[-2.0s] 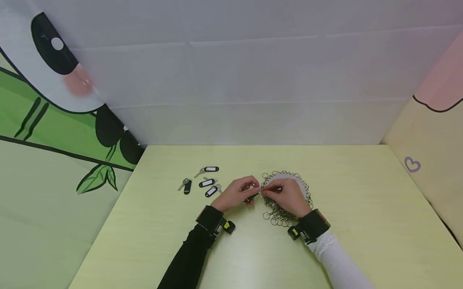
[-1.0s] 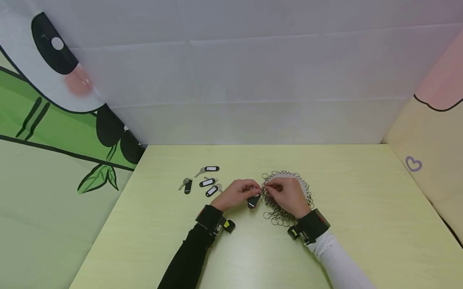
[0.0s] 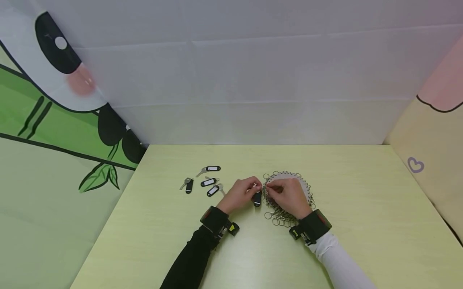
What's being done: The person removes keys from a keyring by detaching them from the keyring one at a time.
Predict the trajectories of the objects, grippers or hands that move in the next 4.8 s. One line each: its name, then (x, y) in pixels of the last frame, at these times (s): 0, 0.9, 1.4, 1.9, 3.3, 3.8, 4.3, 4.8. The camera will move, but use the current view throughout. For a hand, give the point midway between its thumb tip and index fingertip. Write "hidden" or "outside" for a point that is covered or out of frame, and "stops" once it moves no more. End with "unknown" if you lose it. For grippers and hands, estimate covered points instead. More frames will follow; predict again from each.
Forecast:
key with black tag: (257, 197) (258, 197) (256, 201) (255, 201) (253, 202) (252, 204) (251, 205) (241, 187)
left hand: (254, 187) (257, 185) (258, 191) (259, 192) (256, 195) (258, 195) (255, 200) (241, 175)

